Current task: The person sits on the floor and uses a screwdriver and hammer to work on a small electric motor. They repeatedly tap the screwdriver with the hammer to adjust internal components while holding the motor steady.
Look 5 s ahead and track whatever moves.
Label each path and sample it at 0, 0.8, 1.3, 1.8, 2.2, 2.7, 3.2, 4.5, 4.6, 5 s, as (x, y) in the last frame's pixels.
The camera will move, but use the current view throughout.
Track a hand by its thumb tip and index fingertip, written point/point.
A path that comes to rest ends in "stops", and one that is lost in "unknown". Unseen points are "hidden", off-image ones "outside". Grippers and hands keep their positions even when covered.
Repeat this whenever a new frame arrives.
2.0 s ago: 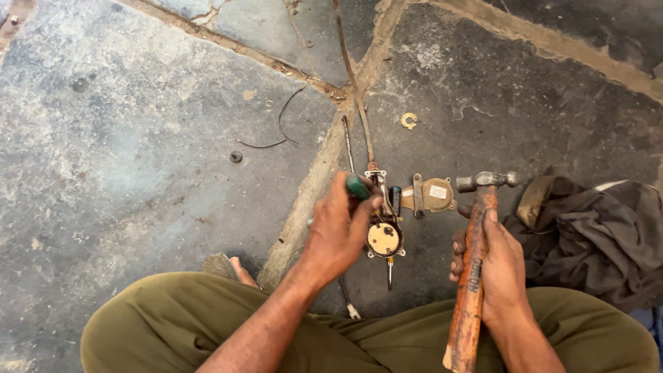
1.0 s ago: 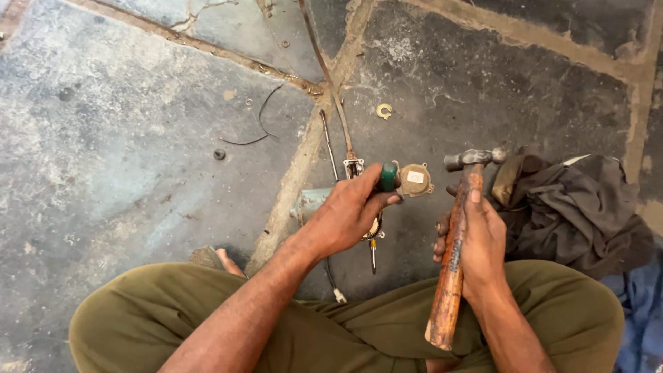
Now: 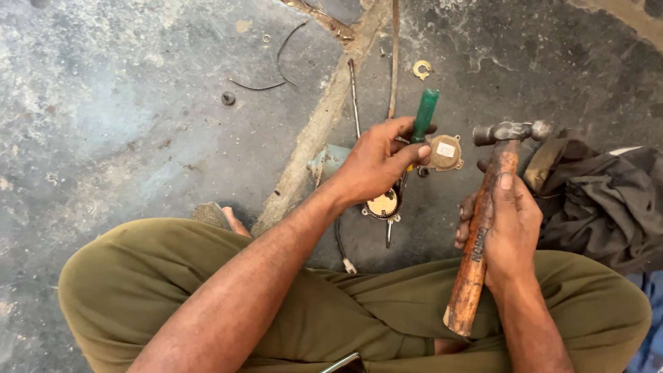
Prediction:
ball-peen hammer with wooden handle: (484, 221) (493, 220) (581, 174) (602, 169) (578, 181) (567, 199) (572, 160) (485, 229) (482, 219) (485, 224)
green-handled screwdriver: (418, 135) (424, 158) (427, 156) (426, 154) (424, 160) (422, 158) (421, 159) (417, 116) (400, 124) (375, 143)
left hand: (429, 151)/(430, 131) (429, 175)/(431, 139) (429, 174)/(431, 144) (428, 171)/(428, 145) (425, 176)/(424, 150) (424, 174)/(413, 157) (425, 178)/(414, 161) (422, 143)/(419, 120) (407, 146)/(403, 121) (388, 154)/(373, 135)
right hand: (507, 176)/(479, 166) (507, 181)/(488, 163) (548, 123)/(526, 120) (584, 89)/(554, 95) (538, 113)/(522, 120) (539, 123)/(523, 129) (568, 87)/(543, 99) (502, 171)/(477, 173) (501, 164)/(475, 167) (510, 169)/(484, 173)

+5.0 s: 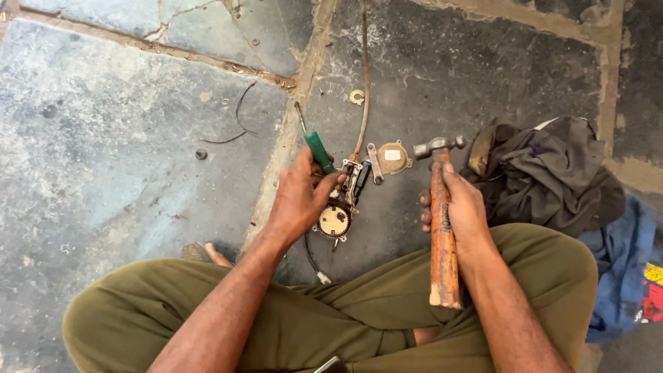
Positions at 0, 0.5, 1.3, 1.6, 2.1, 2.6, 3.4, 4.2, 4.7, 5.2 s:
ball-peen hammer with wooden handle: (442, 218) (440, 216) (436, 219) (436, 220) (434, 221) (456, 181) (444, 166) (450, 112) (461, 118) (450, 134)
green-handled screwdriver: (326, 164) (342, 164) (346, 165) (348, 165) (350, 166) (352, 164) (351, 162) (356, 164) stops
small electric motor with open gearbox and cable: (336, 202) (336, 202) (336, 202) (336, 202) (336, 202) (326, 205) (322, 205) (321, 208) stops
left hand: (339, 171)/(324, 158) (355, 176)/(335, 163) (359, 178)/(339, 166) (360, 178)/(341, 165) (361, 182)/(344, 167) (363, 181)/(349, 171) (360, 173)/(347, 171) (363, 180)/(349, 175) (364, 182)/(349, 178) (366, 185)/(349, 183)
right hand: (450, 165)/(432, 173) (444, 165)/(428, 174) (439, 165)/(422, 177) (438, 167)/(422, 178) (437, 167)/(419, 178) (436, 128)/(432, 124) (424, 142)/(432, 126) (413, 80)/(417, 55) (427, 86)/(430, 57) (419, 106)/(422, 78)

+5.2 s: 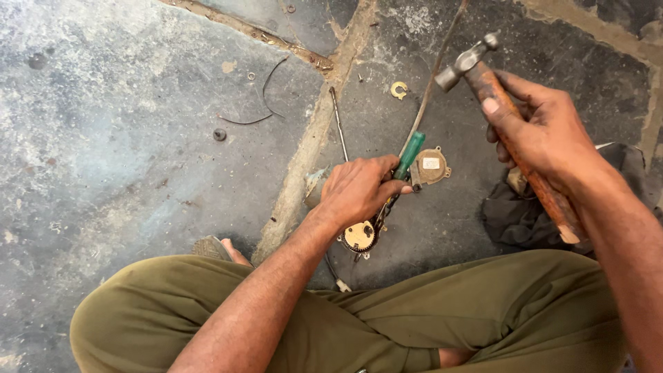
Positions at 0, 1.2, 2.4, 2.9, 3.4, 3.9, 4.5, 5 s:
ball-peen hammer with wooden handle: (515, 142) (517, 158) (520, 186) (418, 253) (443, 214) (444, 214) (492, 196) (508, 126)
green-handled screwdriver: (403, 168) (402, 173) (397, 168) (389, 156) (384, 141) (395, 152) (399, 152) (402, 154)
small electric motor with open gearbox and cable: (362, 212) (357, 217) (354, 216) (355, 220) (371, 191) stops
flat metal link arm: (414, 174) (414, 174) (414, 174) (427, 180) (438, 185) (438, 185) (427, 187) (427, 187)
left hand: (411, 188)/(390, 182) (409, 195)/(391, 185) (403, 185)/(382, 178) (396, 167)/(382, 159) (397, 155)/(385, 147) (408, 165)/(392, 152) (405, 173)/(393, 151) (408, 172)/(400, 150)
right hand: (487, 107)/(489, 74) (481, 131)/(477, 101) (498, 134)/(487, 135) (415, 207)/(413, 197) (448, 177)/(450, 174) (453, 177)/(456, 178) (494, 157)/(486, 134) (469, 109)/(471, 82)

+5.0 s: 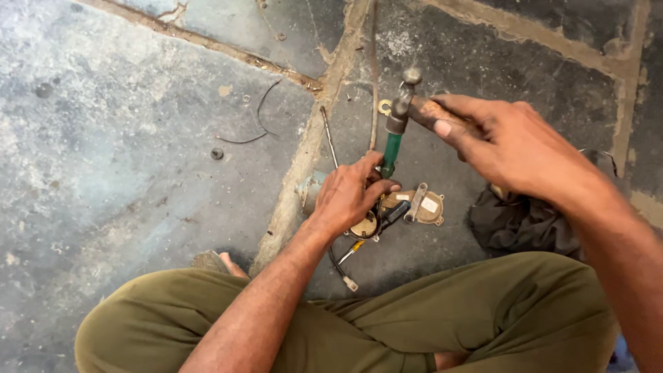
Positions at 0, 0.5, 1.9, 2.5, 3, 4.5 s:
ball-peen hammer with wooden handle: (482, 140) (491, 149) (478, 212) (498, 292) (508, 292) (496, 354)
green-handled screwdriver: (388, 168) (384, 168) (394, 176) (410, 231) (441, 265) (424, 256)
left hand: (395, 185)/(386, 165) (393, 186)/(382, 171) (397, 196)/(392, 176) (413, 250)/(422, 233) (446, 275)/(452, 262) (423, 256)/(426, 252)
right hand: (445, 126)/(447, 101) (451, 134)/(453, 116) (471, 169)/(460, 154) (529, 257)/(501, 261) (567, 254)/(514, 236) (512, 341)/(513, 318)

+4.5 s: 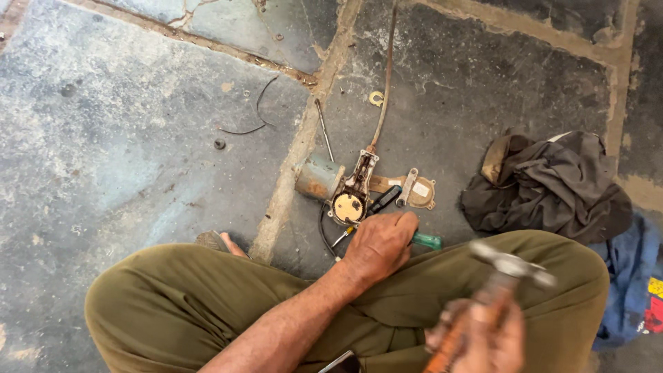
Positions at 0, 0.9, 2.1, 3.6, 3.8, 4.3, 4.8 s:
ball-peen hammer with wooden handle: (471, 326) (454, 315) (493, 333) (448, 183) (430, 180) (412, 183) (412, 183)
green-handled screwdriver: (404, 236) (394, 236) (387, 234) (289, 168) (291, 179) (300, 172) (299, 174)
small electric motor with open gearbox and cable: (346, 186) (341, 188) (337, 186) (354, 200) (352, 200) (344, 204) (344, 204)
left hand: (404, 236)/(405, 231) (393, 237)/(393, 232) (388, 236)/(385, 230) (330, 170)/(283, 168) (325, 183)/(288, 176) (323, 171)/(296, 169) (325, 171)/(297, 170)
right hand: (484, 312)/(489, 294) (463, 291)/(464, 269) (494, 305)/(487, 290) (435, 144)/(445, 127) (420, 148)/(438, 128) (365, 293)/(362, 264) outside

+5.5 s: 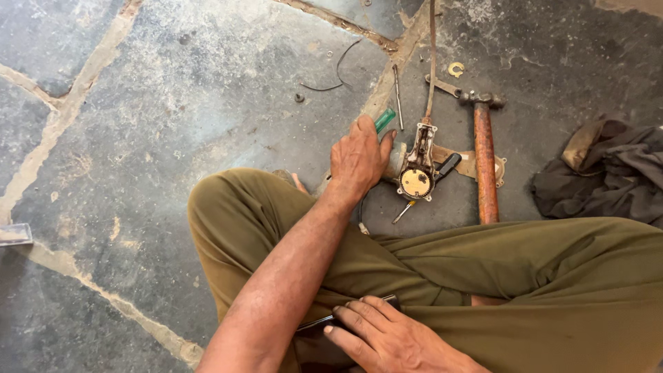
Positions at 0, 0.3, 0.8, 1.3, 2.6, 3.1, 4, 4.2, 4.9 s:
ball-peen hammer with wooden handle: (485, 160) (485, 160) (485, 160) (485, 160) (485, 160) (494, 167) (596, 185) (578, 181) (542, 131)
green-handled screwdriver: (372, 133) (373, 134) (375, 135) (375, 134) (462, 155) (465, 190) (417, 115) (432, 134) (444, 130)
left hand: (394, 133)/(369, 131) (395, 137)/(371, 133) (396, 137)/(372, 134) (397, 136)/(372, 133) (458, 149)/(466, 135) (466, 196)/(472, 184) (429, 112)/(431, 111) (439, 132)/(440, 129) (453, 132)/(453, 136)
right hand: (358, 357)/(333, 327) (359, 358)/(334, 340) (362, 358)/(337, 332) (366, 360)/(340, 328) (470, 147)/(501, 121) (488, 145)/(513, 133) (625, 147)/(609, 149) (612, 138)/(595, 141) (535, 118)/(554, 86)

